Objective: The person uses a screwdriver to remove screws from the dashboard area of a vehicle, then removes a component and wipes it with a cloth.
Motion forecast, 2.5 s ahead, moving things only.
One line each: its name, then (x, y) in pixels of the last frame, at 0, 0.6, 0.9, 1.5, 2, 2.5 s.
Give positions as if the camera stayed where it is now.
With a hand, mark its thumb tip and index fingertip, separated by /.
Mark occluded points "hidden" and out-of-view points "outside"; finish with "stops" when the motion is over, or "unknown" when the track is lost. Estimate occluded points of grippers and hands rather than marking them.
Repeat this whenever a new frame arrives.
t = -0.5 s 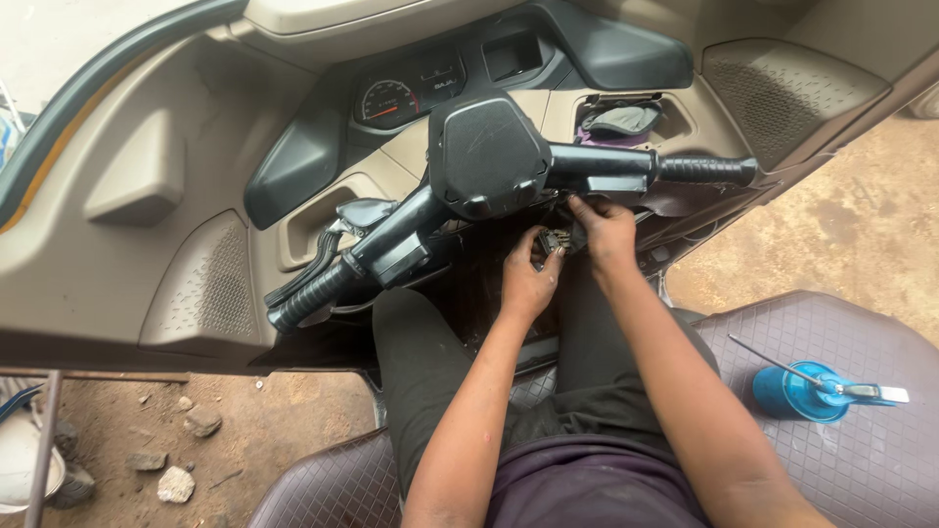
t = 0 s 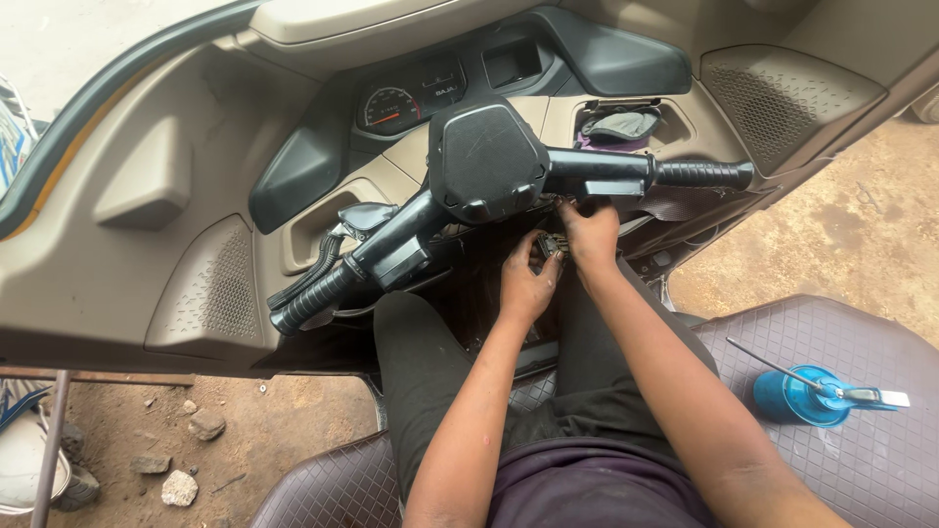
small black and metal switch component: (553, 246) (572, 250) (567, 248) (575, 254) (569, 249) (552, 244)
left hand: (559, 255)/(546, 232) (562, 256)/(554, 241) (566, 254)/(551, 240) (556, 257)/(562, 248) (560, 256)/(550, 242) (549, 255)/(538, 234)
right hand: (560, 203)/(572, 203) (563, 202)/(556, 194) (568, 228)/(570, 227) (570, 199)/(565, 192) (595, 229)/(587, 227) (573, 256)/(571, 239)

